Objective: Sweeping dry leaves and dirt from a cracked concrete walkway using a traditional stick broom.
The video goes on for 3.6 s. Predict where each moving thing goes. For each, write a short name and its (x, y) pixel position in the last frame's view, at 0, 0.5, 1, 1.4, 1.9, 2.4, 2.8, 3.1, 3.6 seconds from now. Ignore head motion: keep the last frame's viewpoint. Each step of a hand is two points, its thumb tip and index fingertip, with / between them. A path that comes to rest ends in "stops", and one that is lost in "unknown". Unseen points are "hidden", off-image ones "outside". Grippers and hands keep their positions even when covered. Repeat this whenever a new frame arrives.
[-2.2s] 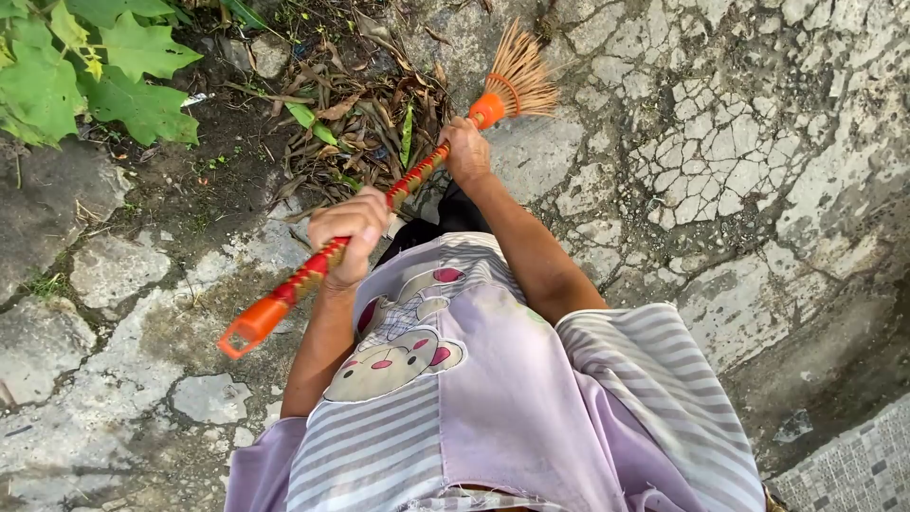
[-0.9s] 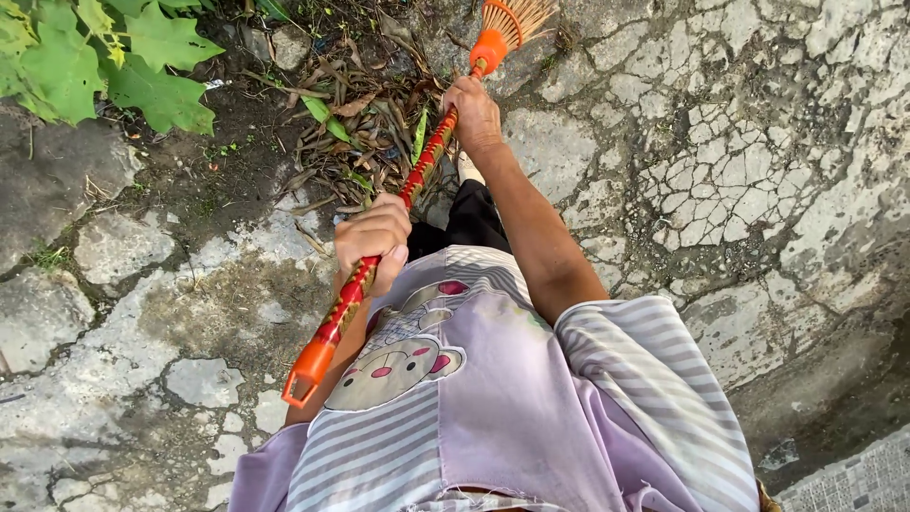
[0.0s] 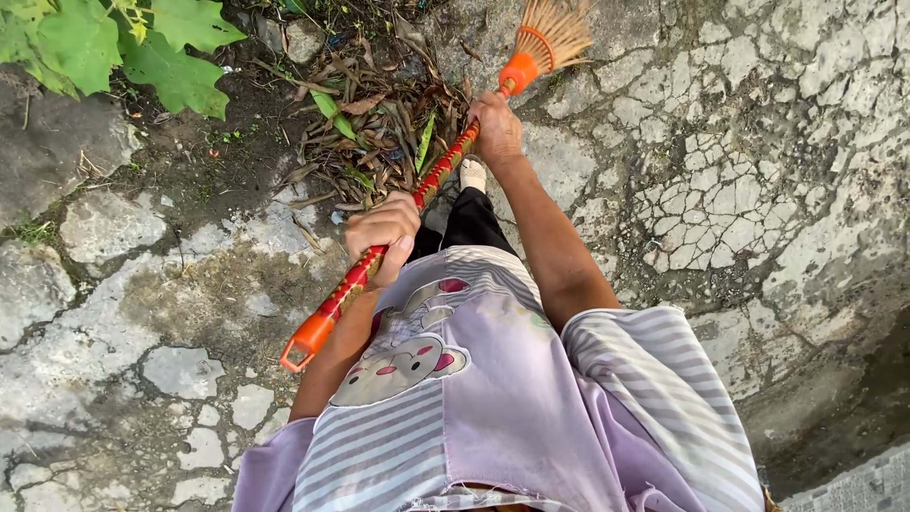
stick broom with red patterned handle: (435, 176) (446, 153) (443, 137) (441, 154) (414, 178) (362, 193) (342, 193) (366, 201) (347, 202)
left hand: (416, 235)/(407, 254) (432, 217)/(420, 238) (434, 188)/(428, 211) (424, 205)/(420, 229) (378, 227)/(376, 252) (313, 273)/(321, 291) (285, 270)/(296, 286) (306, 272)/(313, 289) (289, 273)/(297, 289)
right hand: (487, 129)/(470, 124) (485, 101)/(468, 101) (487, 90)/(464, 84) (472, 112)/(468, 115) (452, 144)/(449, 146) (409, 137)/(404, 143) (399, 145)/(390, 145) (405, 154)/(411, 152) (388, 142)/(402, 144)

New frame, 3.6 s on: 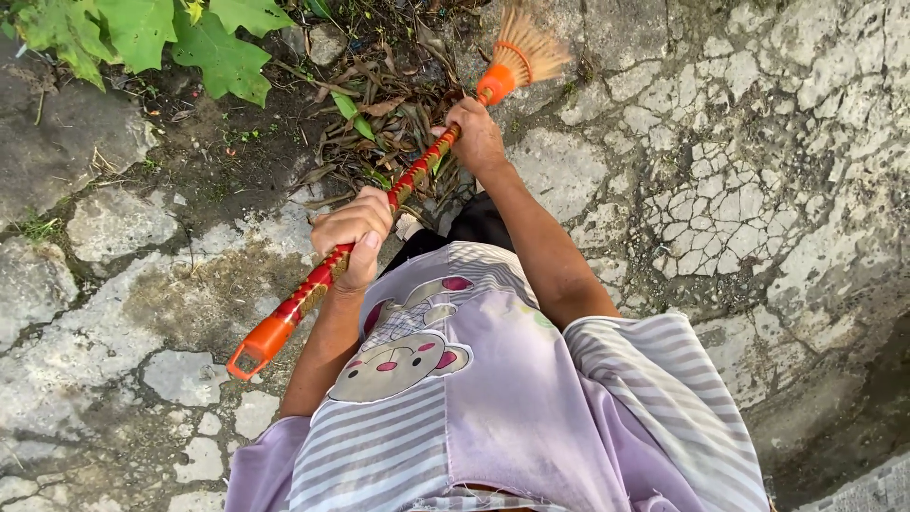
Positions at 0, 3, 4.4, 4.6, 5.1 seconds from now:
stick broom with red patterned handle: (409, 179) hidden outside outside outside
left hand: (378, 233)/(378, 254) (530, 115)/(525, 109) outside outside outside

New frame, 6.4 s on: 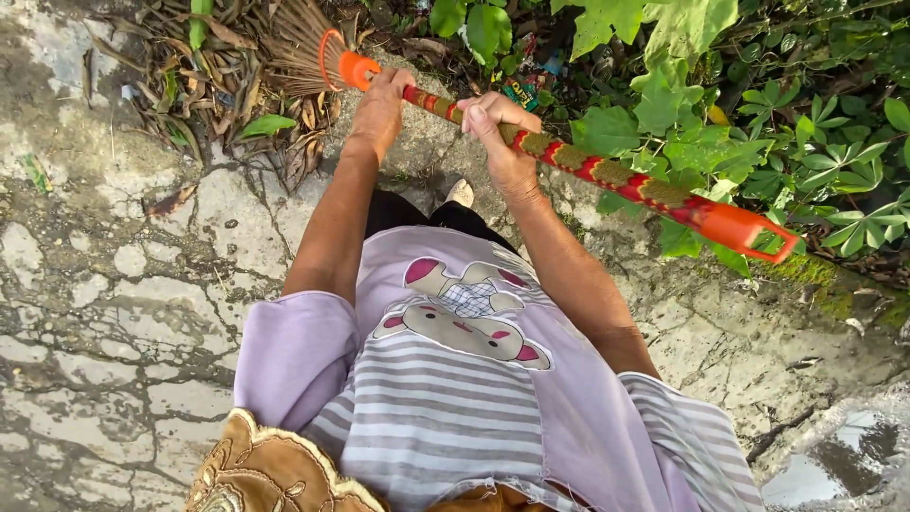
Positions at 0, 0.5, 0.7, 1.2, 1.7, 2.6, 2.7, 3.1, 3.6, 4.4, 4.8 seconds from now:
stick broom with red patterned handle: (523, 141) (511, 179) (497, 180) (498, 193) (520, 217) (600, 220) (602, 217) (583, 225) (541, 224) (526, 222) (513, 216)
left hand: (392, 93)/(412, 89) (439, 114)/(441, 124) (417, 136)/(438, 133) (418, 134)/(436, 136) (426, 145)/(445, 149) (500, 160)/(509, 162) (501, 155)/(509, 159) (488, 171)/(500, 172) (465, 173)/(473, 174) (454, 170)/(461, 160) (451, 164)/(457, 150)
right hand: (472, 113)/(472, 138) (503, 182)/(502, 196) (488, 182)/(492, 200) (487, 191)/(495, 213) (512, 218)/(515, 241) (642, 243)/(649, 262) (643, 243)/(650, 262) (611, 243)/(632, 261) (565, 246)/(577, 264) (534, 234)/(547, 256) (517, 222)/(527, 246)

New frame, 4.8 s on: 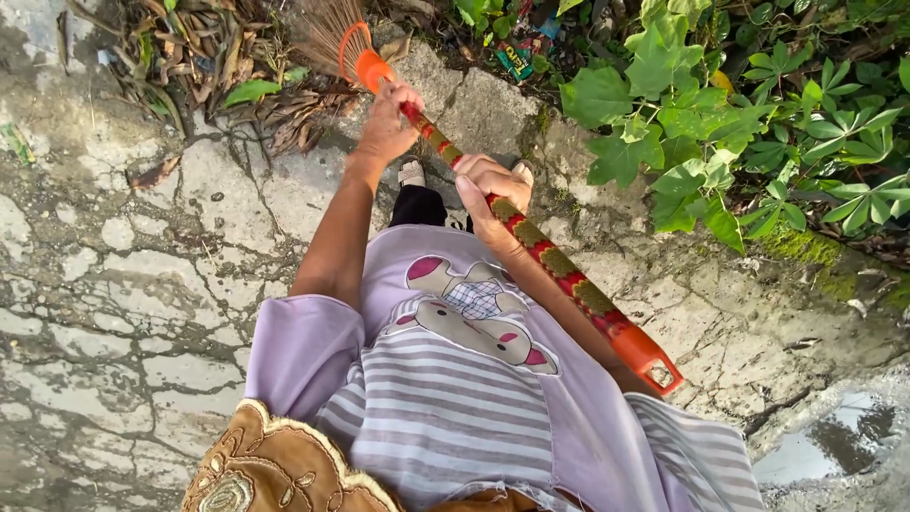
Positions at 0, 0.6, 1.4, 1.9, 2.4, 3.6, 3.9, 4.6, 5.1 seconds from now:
stick broom with red patterned handle: (472, 176) (447, 165) (443, 175) (425, 170) (443, 175) (569, 171) (558, 180) (552, 180) (531, 184)
left hand: (415, 124)/(420, 108) (405, 104)/(393, 109) (399, 107)/(393, 111) (390, 104)/(379, 108) (399, 96)/(388, 99) (489, 85)/(480, 94) (495, 99)/(479, 110) (490, 101)/(474, 112) (455, 107)/(451, 114)
right hand: (459, 176)/(473, 204) (438, 173)/(448, 198) (412, 189)/(430, 214) (394, 179)/(414, 207) (411, 182)/(431, 211) (560, 182)/(574, 211) (549, 178)/(559, 207) (536, 178)/(546, 209) (512, 190)/(527, 218)

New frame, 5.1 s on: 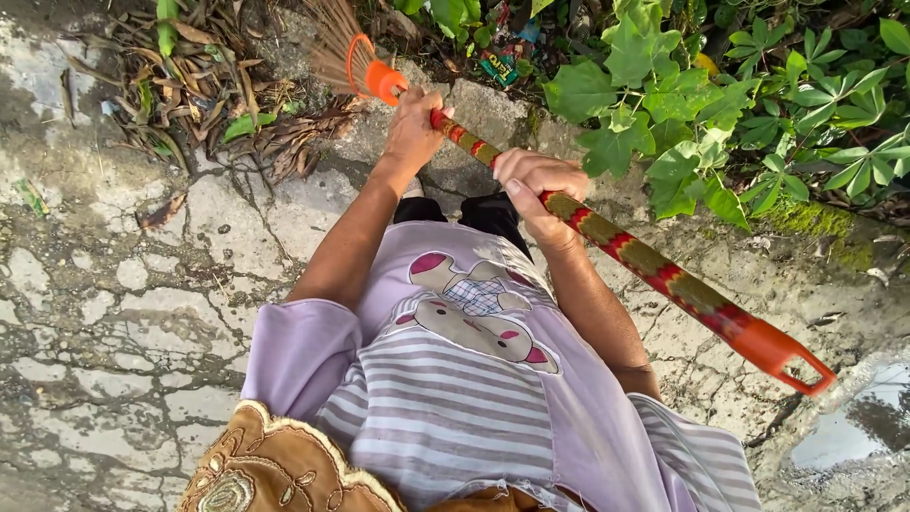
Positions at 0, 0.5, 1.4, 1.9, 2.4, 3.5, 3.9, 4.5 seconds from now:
stick broom with red patterned handle: (523, 179) (510, 173) (482, 175) (487, 185) (470, 186) (428, 190) (434, 187) (411, 180)
left hand: (443, 116)/(439, 123) (442, 84)/(441, 87) (424, 103)/(421, 108) (425, 98)/(425, 102) (424, 117)/(417, 125) (378, 111)/(378, 119) (398, 95)/(392, 102) (378, 99)/(372, 107)
right hand: (501, 184)/(519, 210) (479, 180)/(497, 207) (463, 197)/(481, 219) (458, 195)/(476, 220) (443, 203)/(460, 225) (398, 215)/(417, 234) (389, 208)/(410, 229) (368, 197)/(389, 218)

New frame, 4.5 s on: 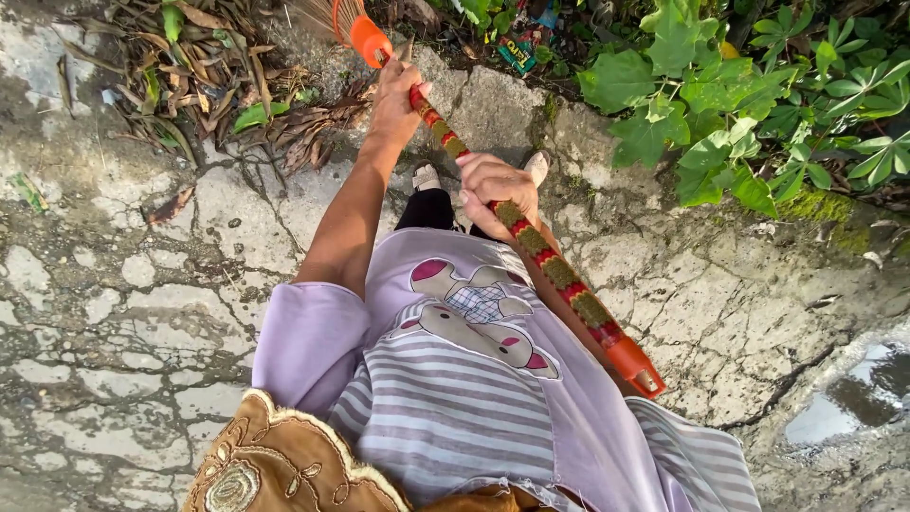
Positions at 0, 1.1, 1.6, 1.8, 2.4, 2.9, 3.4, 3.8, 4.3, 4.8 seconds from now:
stick broom with red patterned handle: (476, 174) (500, 192) (560, 210) (571, 210) (630, 219) (664, 220) (683, 227) (695, 212) (667, 207) (597, 199)
left hand: (429, 88)/(423, 97) (444, 105)/(441, 114) (501, 101)/(491, 111) (501, 116)/(491, 129) (549, 126)/(540, 137) (587, 117)/(577, 129) (592, 137)/(581, 149) (598, 112)/(589, 124) (583, 107)/(569, 117) (531, 114)/(517, 122)
right hand: (458, 193)/(476, 215) (499, 217)/(520, 235) (562, 235)/(581, 254) (586, 238)/(602, 256) (656, 249)/(668, 268) (698, 250)/(707, 268) (716, 248)/(740, 267) (722, 243)/(727, 258) (694, 223)/(699, 243) (626, 185)/(631, 219)

